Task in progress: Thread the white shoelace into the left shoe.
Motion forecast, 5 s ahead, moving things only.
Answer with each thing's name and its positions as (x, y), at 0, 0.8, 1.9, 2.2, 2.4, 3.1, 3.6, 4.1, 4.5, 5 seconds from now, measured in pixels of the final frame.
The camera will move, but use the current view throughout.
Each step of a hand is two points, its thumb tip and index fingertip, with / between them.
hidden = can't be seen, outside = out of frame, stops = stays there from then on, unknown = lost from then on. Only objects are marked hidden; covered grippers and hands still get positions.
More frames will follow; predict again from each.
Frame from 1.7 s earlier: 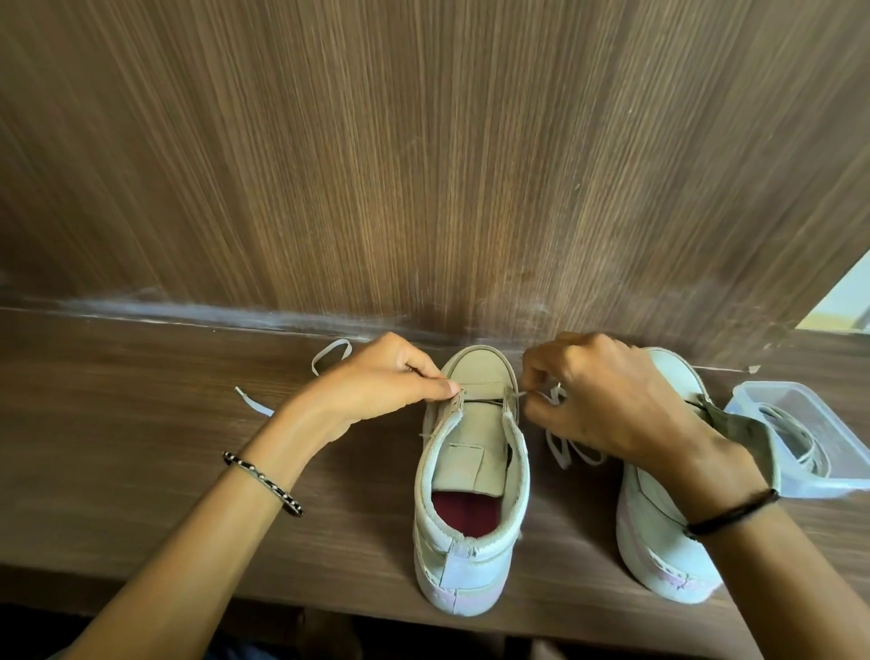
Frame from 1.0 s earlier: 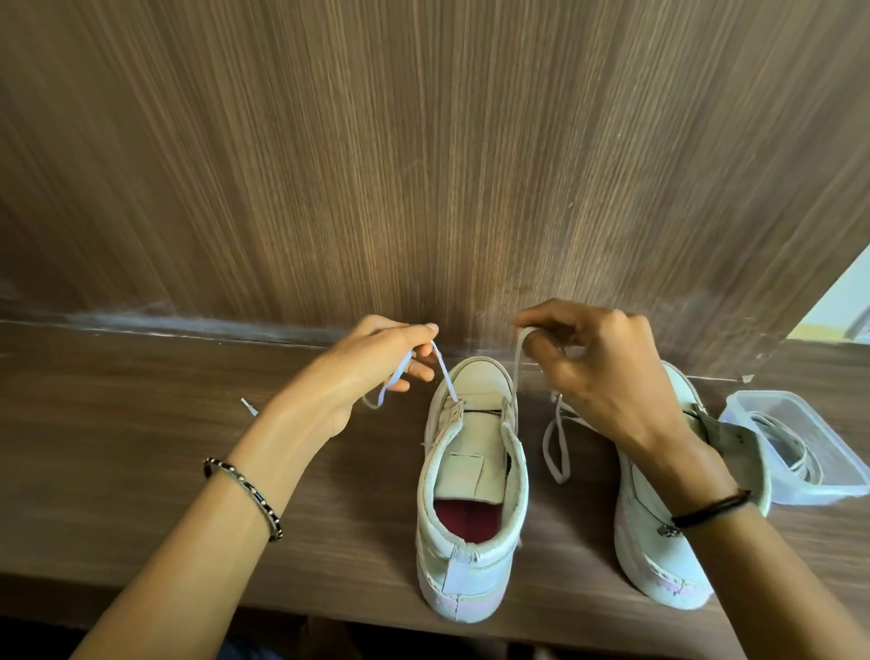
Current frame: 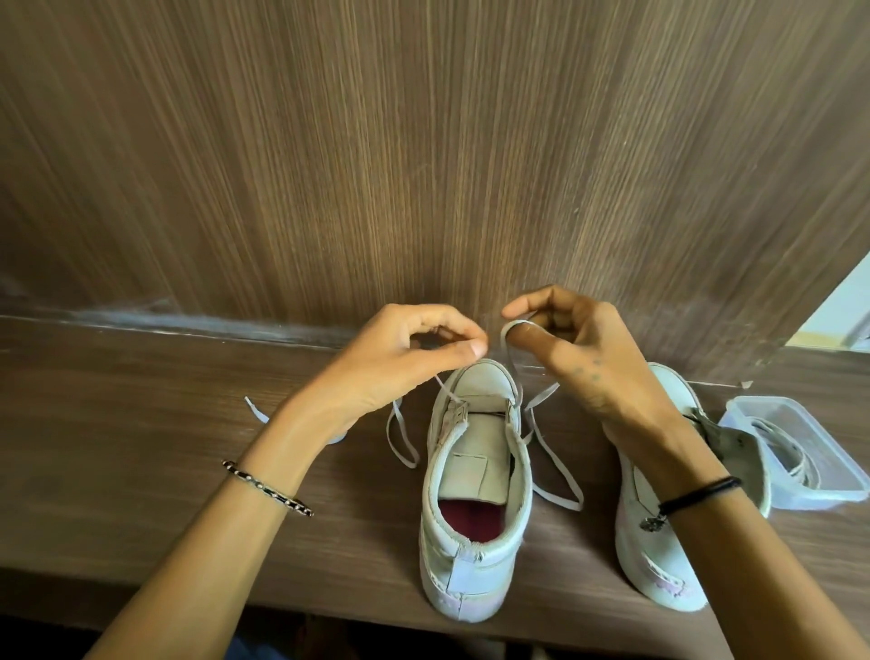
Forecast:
white shoelace: (484, 406) (474, 394) (474, 396) (469, 400) (466, 400) (472, 391) (480, 400) (463, 396) (461, 398) (454, 389)
left hand: (483, 349)/(488, 341) (467, 386)/(471, 362) (515, 303)/(518, 348) (435, 278)/(446, 312) (471, 294)/(487, 302) (474, 296)/(476, 300) (481, 428)/(445, 441) (450, 413)/(456, 413) (440, 413)/(451, 418) (452, 393)/(463, 413)
right hand: (507, 331)/(505, 317) (556, 279)/(548, 289) (529, 311)/(509, 305) (578, 294)/(558, 285) (563, 299)/(541, 292) (581, 330)/(530, 267) (542, 305)/(537, 312) (481, 394)/(477, 408) (481, 404)/(473, 412) (459, 407)/(466, 414)

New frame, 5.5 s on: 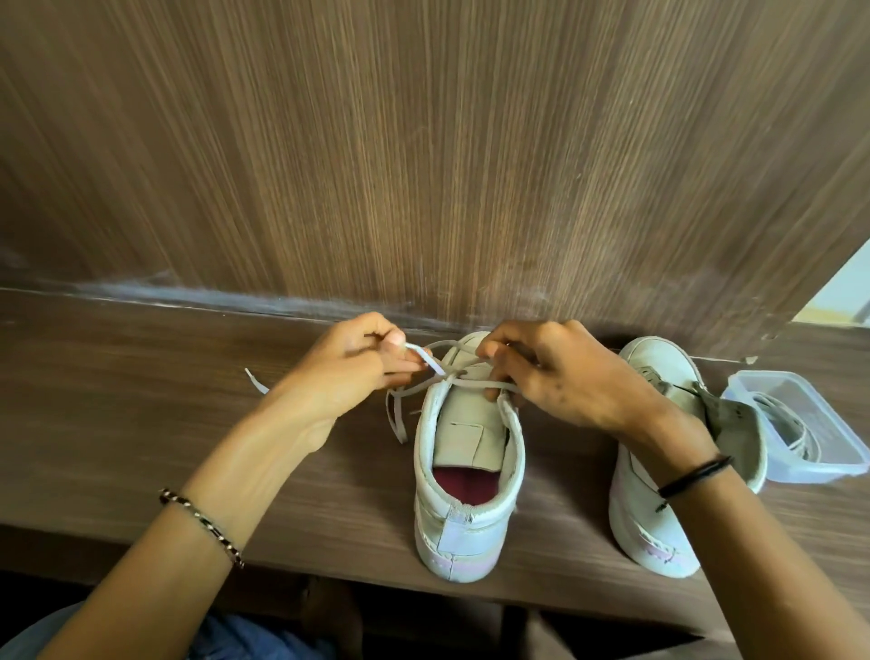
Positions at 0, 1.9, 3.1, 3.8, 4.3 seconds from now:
white shoelace: (451, 380) (410, 378) (442, 364) (462, 363) (464, 365)
white sneaker with red insole: (469, 460) (475, 439) stops
left hand: (400, 342)/(408, 353) (320, 219)/(291, 256) (399, 306)/(404, 314) (439, 350)/(442, 357) (449, 368)/(448, 365)
right hand: (487, 344)/(480, 361) (488, 327)/(517, 351) (516, 335)/(503, 345) (503, 364)/(499, 339) (491, 355)/(480, 342)

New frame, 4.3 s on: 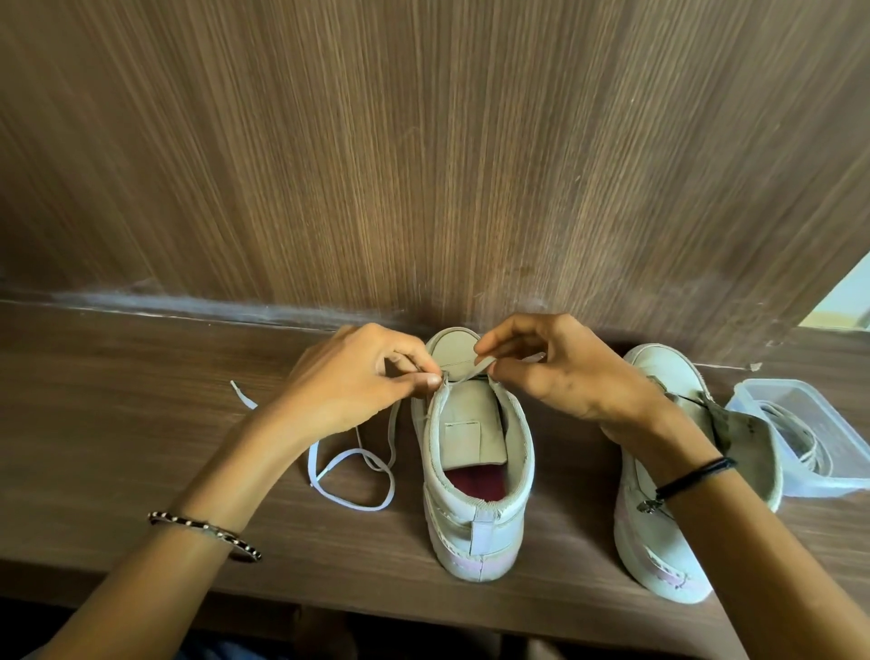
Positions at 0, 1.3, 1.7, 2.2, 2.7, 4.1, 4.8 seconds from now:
white shoelace: (459, 377) (392, 438) (407, 425) (391, 426) (432, 379) (444, 380) (441, 382)
left hand: (444, 381)/(443, 377) (440, 370)/(432, 393) (436, 361)/(422, 382) (444, 373)/(437, 386) (421, 376)/(421, 390) (420, 367)/(439, 344) (426, 352)/(416, 380)
right hand: (488, 366)/(476, 353) (460, 378)/(455, 391) (462, 373)/(483, 402) (451, 378)/(437, 393) (473, 349)/(462, 366) (477, 354)/(472, 354) (490, 354)/(464, 357)

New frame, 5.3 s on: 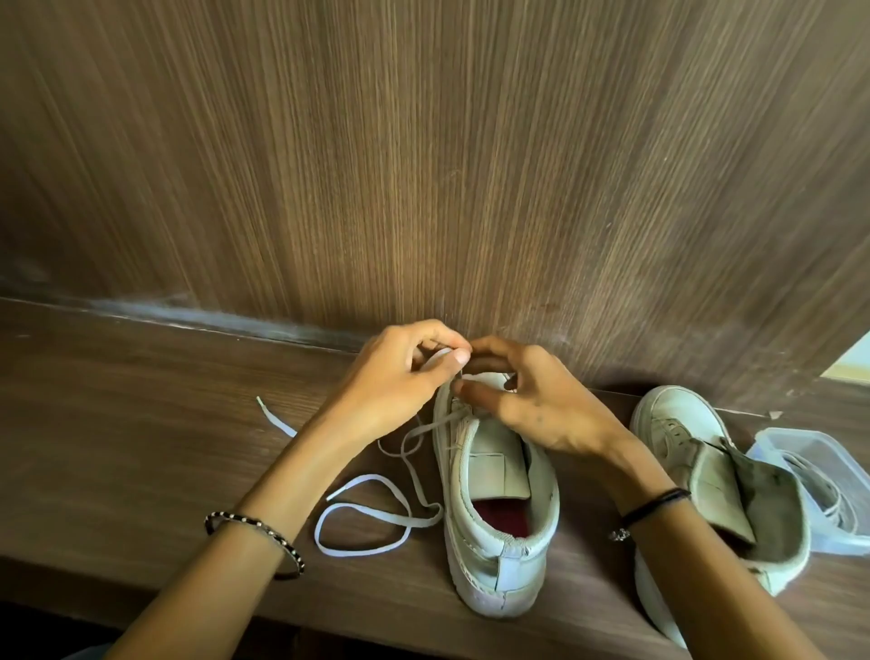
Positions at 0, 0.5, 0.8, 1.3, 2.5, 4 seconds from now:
white shoelace: (446, 419) (461, 398) (471, 398) (476, 403) (483, 401) (491, 391)
left hand: (461, 352)/(472, 356) (413, 320)/(409, 313) (460, 385)/(464, 387) (468, 397)/(447, 408) (442, 361)/(444, 384) (485, 384)/(501, 381)
right hand: (454, 383)/(447, 356) (571, 265)/(526, 284) (656, 243)/(581, 266) (555, 269)/(537, 341) (746, 256)/(639, 302) (725, 236)/(589, 283)

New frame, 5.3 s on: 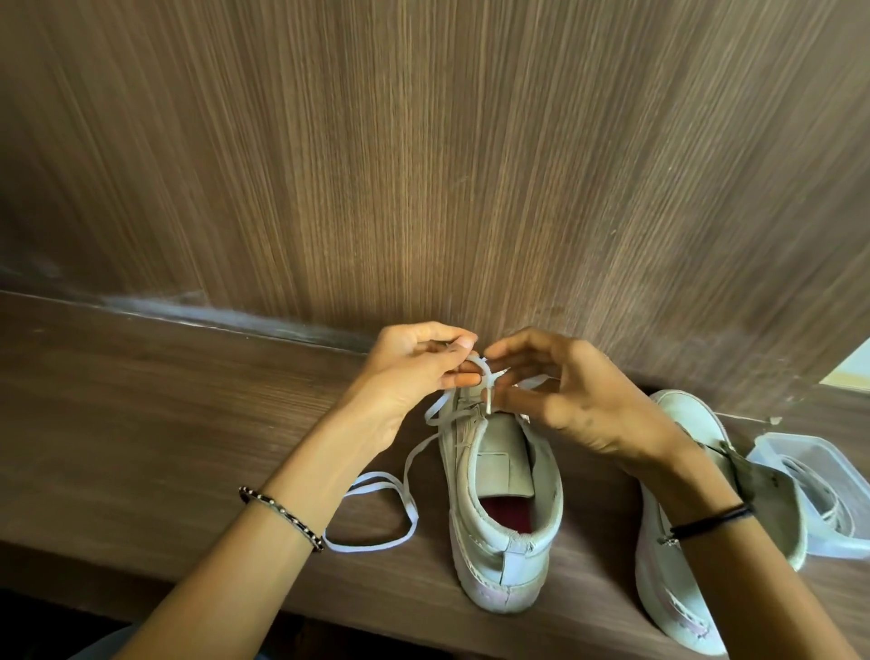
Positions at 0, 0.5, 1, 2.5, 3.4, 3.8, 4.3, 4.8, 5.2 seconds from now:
white shoelace: (465, 408) (466, 410) (501, 377) (504, 395) (409, 518) (521, 406) stops
left hand: (466, 347)/(476, 342) (454, 336)/(462, 325) (490, 371)/(500, 367) (513, 400)/(518, 394) (514, 398)/(514, 394) (508, 401)/(512, 403) (510, 403)/(511, 410) (522, 419)/(522, 415) (521, 410)/(514, 408)
right hand: (487, 400)/(485, 363) (500, 377)/(506, 363) (506, 384)/(517, 392) (548, 439)/(541, 446) (541, 434)/(533, 453) (538, 434)/(532, 454) (540, 436)/(534, 459) (529, 426)/(530, 455) (526, 408)/(520, 417)

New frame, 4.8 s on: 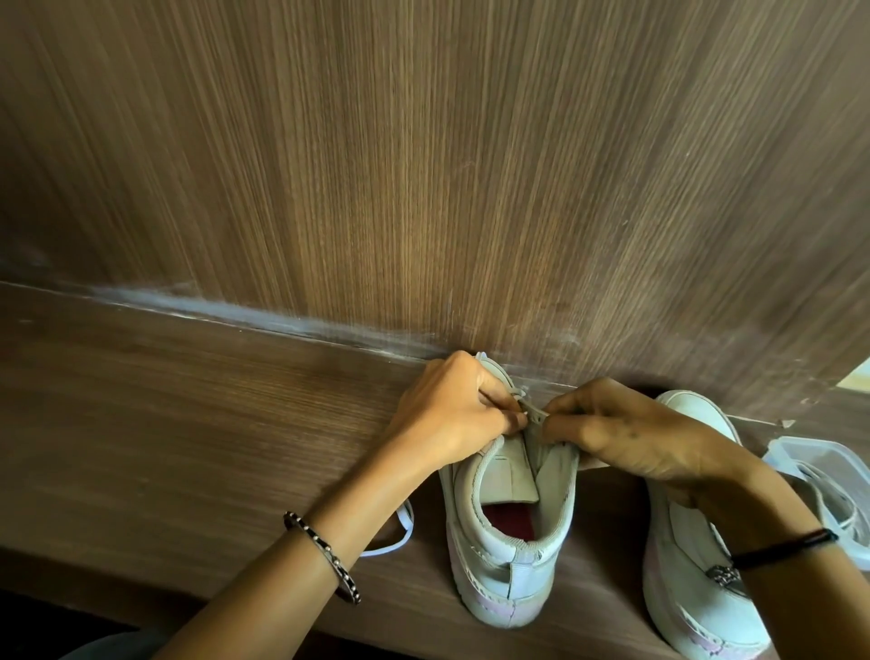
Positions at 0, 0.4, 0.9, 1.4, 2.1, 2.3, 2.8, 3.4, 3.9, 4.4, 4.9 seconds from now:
white shoelace: (523, 400) (521, 400) (520, 403) (527, 407) (524, 407) (515, 404) (513, 407) (504, 412) (501, 417) (499, 414) (493, 414)
left hand: (524, 419)/(525, 415) (524, 409)/(517, 407) (521, 410)/(515, 392) (522, 404)/(471, 376) (481, 390)/(509, 401) (468, 386)/(495, 396) (460, 385)/(488, 391) (493, 381)/(471, 369) (479, 375)/(484, 353) (476, 338)/(498, 339) (487, 339)/(499, 342)
right hand: (532, 427)/(533, 457) (530, 408)/(523, 417) (527, 402)/(534, 435) (685, 293)/(673, 307) (574, 417)/(597, 446) (541, 423)/(545, 445) (601, 310)/(588, 323) (529, 377)/(542, 414) (535, 377)/(526, 403) (565, 341)/(549, 364) (540, 430)/(554, 455)

